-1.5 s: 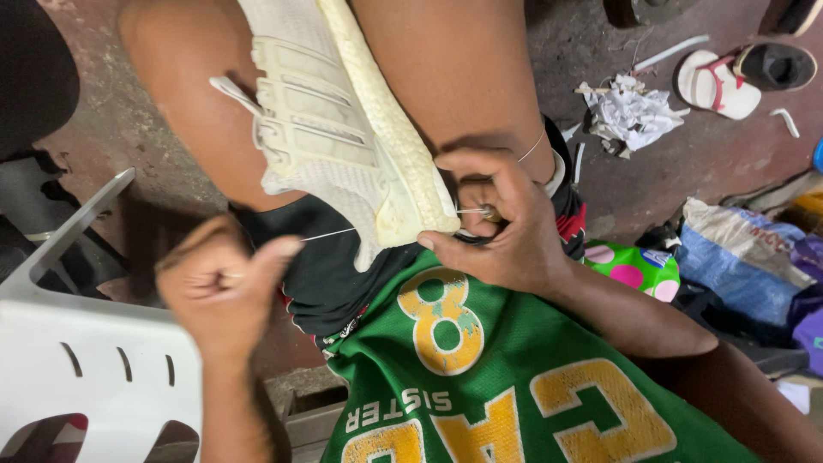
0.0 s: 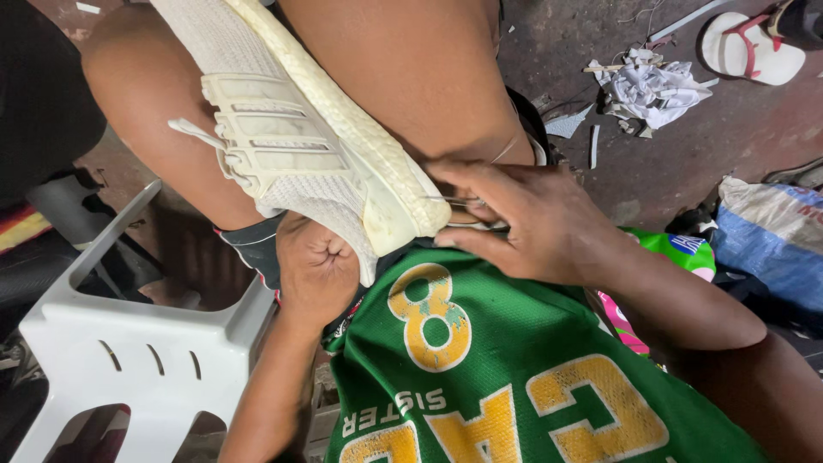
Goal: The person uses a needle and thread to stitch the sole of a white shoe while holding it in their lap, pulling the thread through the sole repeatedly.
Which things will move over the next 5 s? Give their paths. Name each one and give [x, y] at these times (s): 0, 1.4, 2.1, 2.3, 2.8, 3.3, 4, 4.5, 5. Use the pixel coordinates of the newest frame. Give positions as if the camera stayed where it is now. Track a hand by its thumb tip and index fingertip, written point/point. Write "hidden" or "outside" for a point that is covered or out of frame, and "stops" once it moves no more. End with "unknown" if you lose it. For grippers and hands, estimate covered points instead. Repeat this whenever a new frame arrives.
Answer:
white sneaker: [315, 129] [322, 134] [296, 146] [299, 146] [299, 159] [363, 181] [373, 185] [377, 188] [376, 193]
stitching needle (awl): [457, 201] hidden [407, 288] [394, 293] [418, 270] [466, 265] [472, 269] hidden hidden
white thread: [504, 152] hidden [443, 270] [443, 270] [443, 270] [443, 270] [443, 270] [443, 270] [264, 311]
left hand: [344, 230]/[336, 243] [374, 242]/[385, 207] [343, 277]/[324, 177] [342, 275]/[325, 175] [372, 271]/[358, 206] [441, 299]/[429, 258] [439, 307]/[427, 261] [438, 301]/[429, 256] [309, 295]/[323, 301]

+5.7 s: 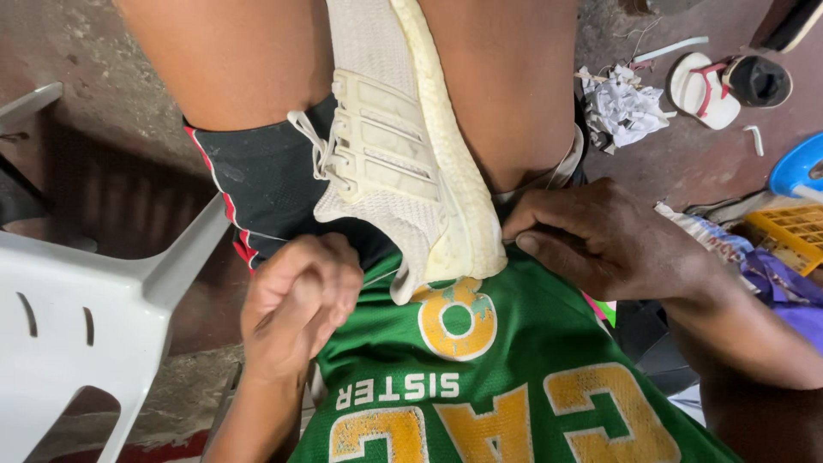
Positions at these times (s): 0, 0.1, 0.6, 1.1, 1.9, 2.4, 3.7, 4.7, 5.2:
white sneaker: [405, 148] [399, 147] [382, 146] [383, 147] [389, 143] [392, 131] [382, 112] stops
stitching needle (awl): hidden hidden hidden hidden hidden [545, 208] [498, 227] [488, 270] [531, 249]
white thread: [379, 277] [383, 260] [308, 219] [315, 207] [541, 207] [553, 205] [695, 233] [675, 267] [548, 255]
left hand: [329, 275]/[344, 279] [354, 253]/[372, 258] [390, 250]/[405, 243] [389, 252]/[402, 246] [406, 252]/[415, 239] [397, 264]/[393, 246] [490, 284]/[456, 273] [507, 296]/[478, 263] [523, 295]/[515, 174]
right hand: [520, 239]/[516, 241] [517, 242]/[511, 242] [505, 249]/[509, 238] [513, 246]/[508, 235] [491, 266]/[557, 238] [552, 211]/[595, 219] [460, 283]/[495, 208] [493, 273]/[498, 261] [673, 177]/[663, 158]

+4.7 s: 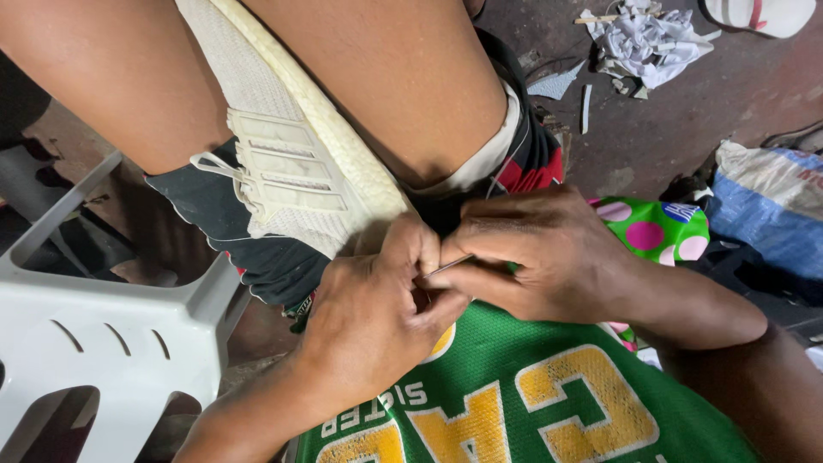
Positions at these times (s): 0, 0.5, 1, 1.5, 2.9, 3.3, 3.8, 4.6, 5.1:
white sneaker: [296, 135] [296, 135] [296, 135] [342, 146] [334, 151] [328, 149] [335, 155] [336, 139] [319, 141]
stitching needle (awl): [450, 265] [482, 239] [522, 207] [481, 211] [489, 231] [518, 209] [572, 166] [494, 161] [424, 262]
white thread: [431, 273] [455, 255] [479, 219] [480, 210] [468, 230] [467, 225] [507, 221] [529, 107] [493, 201]
left hand: [467, 290]/[424, 262] [477, 287]/[443, 168] [347, 266]/[351, 250] [350, 259]/[337, 267] [352, 265]/[348, 255] [357, 257]/[360, 261] [368, 273]/[374, 246] [392, 290]/[391, 257] [371, 268]/[360, 211]
right hand: [455, 267]/[460, 254] [659, 131]/[644, 112] [524, 224]/[495, 179] [443, 270]/[446, 180] [469, 279]/[481, 153] [469, 278]/[459, 188] [546, 182]/[556, 211] [505, 166]/[486, 200] [469, 267]/[431, 244]

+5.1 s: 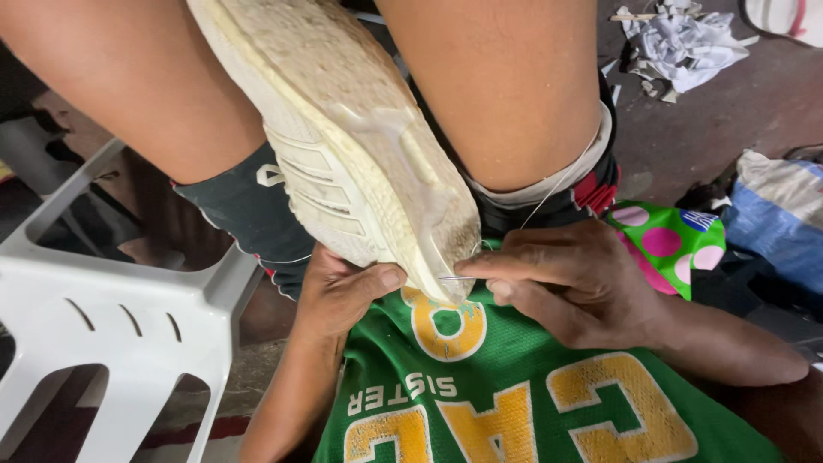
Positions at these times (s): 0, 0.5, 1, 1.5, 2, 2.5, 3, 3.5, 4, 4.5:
white sneaker: [354, 141] [359, 143] [370, 150] [369, 157] [379, 160] [368, 165] [408, 167] [445, 137] [383, 167] [392, 154]
stitching needle (awl): [458, 277] [457, 270] [478, 251] [496, 249] hidden hidden hidden hidden hidden hidden
white thread: [540, 206] [540, 206] [540, 206] [540, 206] [540, 206] [444, 237] [357, 266] [314, 253] [299, 253] [295, 253]
left hand: [397, 273]/[389, 213] [403, 272]/[398, 223] [452, 292]/[444, 248] [446, 304]/[436, 253] [448, 291]/[445, 244] [418, 290]/[410, 255] [309, 292]/[286, 279] [357, 293]/[375, 297] [404, 251]/[407, 251] [409, 257]/[410, 254]
right hand: [503, 284]/[467, 259] [503, 279]/[464, 259] [534, 259]/[497, 247] [553, 260]/[512, 240] [512, 264]/[495, 246] [503, 257]/[506, 248] [536, 224]/[534, 226] [561, 200]/[555, 205] [517, 231]/[515, 220] [513, 234]/[510, 224]

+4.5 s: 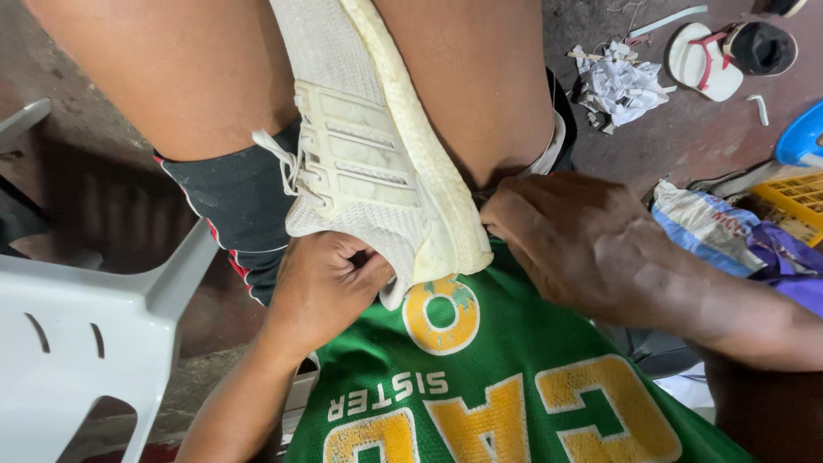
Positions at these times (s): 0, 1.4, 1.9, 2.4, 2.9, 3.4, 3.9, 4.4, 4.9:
white sneaker: [379, 148] [375, 143] [382, 116] [382, 116] [382, 116] [382, 116] [382, 116] [364, 148] [379, 155]
stitching needle (awl): hidden [569, 192] [550, 214] [591, 206] [652, 192] [562, 233] [505, 258] [507, 228] [495, 223]
white thread: [257, 251] [523, 207] [516, 218] [518, 240] [519, 243] [518, 166] [508, 264] [484, 225] [486, 227]
left hand: [387, 257]/[387, 254] [383, 267]/[376, 260] [519, 271]/[521, 233] [503, 234]/[517, 204] [509, 290]/[546, 167] [527, 296]/[525, 142] [534, 281]/[541, 146] [350, 263]/[338, 250] [358, 259]/[355, 249]
right hand: [502, 234]/[501, 224] [573, 198]/[605, 195] [546, 230]/[607, 224] [574, 320]/[589, 292] [587, 251]/[595, 234] [678, 65]/[663, 67] [508, 259]/[484, 214] [474, 297]/[480, 193] [448, 282]/[461, 174]

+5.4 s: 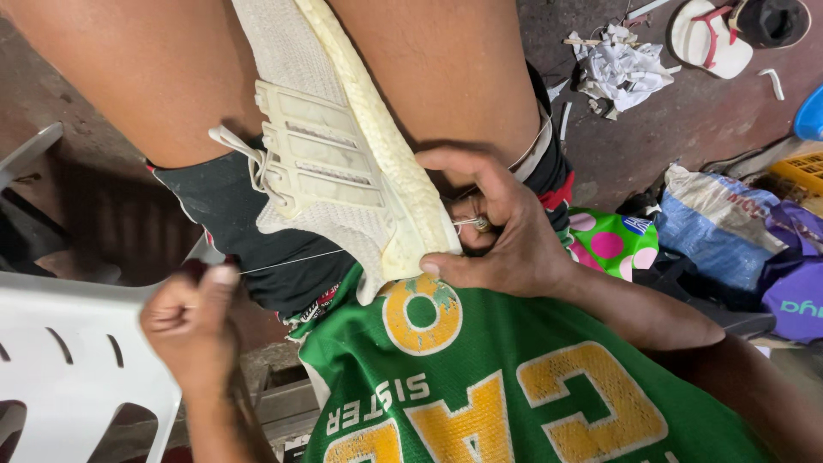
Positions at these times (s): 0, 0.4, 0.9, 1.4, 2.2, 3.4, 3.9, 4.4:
white sneaker: [347, 148] [346, 153] [332, 152] [331, 146] [340, 163] [304, 150] [288, 144] [325, 146]
stitching needle (awl): [473, 223] [473, 219] [476, 224] [480, 229] [506, 167] [406, 289] [404, 289] [422, 261]
white thread: [293, 261] [268, 251] [457, 213] [512, 158] [544, 128] [521, 214] stops
left hand: [237, 271]/[215, 321] [216, 265]/[205, 271] [356, 260]/[362, 247] [336, 253]/[324, 271] [366, 281]/[369, 287] [351, 288]/[346, 222] [352, 289]/[345, 218] [372, 280]/[364, 231]
right hand: [430, 267]/[425, 164] [436, 272]/[437, 160] [494, 290]/[488, 156] [479, 248]/[482, 232] [498, 198]/[505, 230] [464, 296]/[424, 276] [462, 296]/[414, 274] [484, 276]/[438, 249]

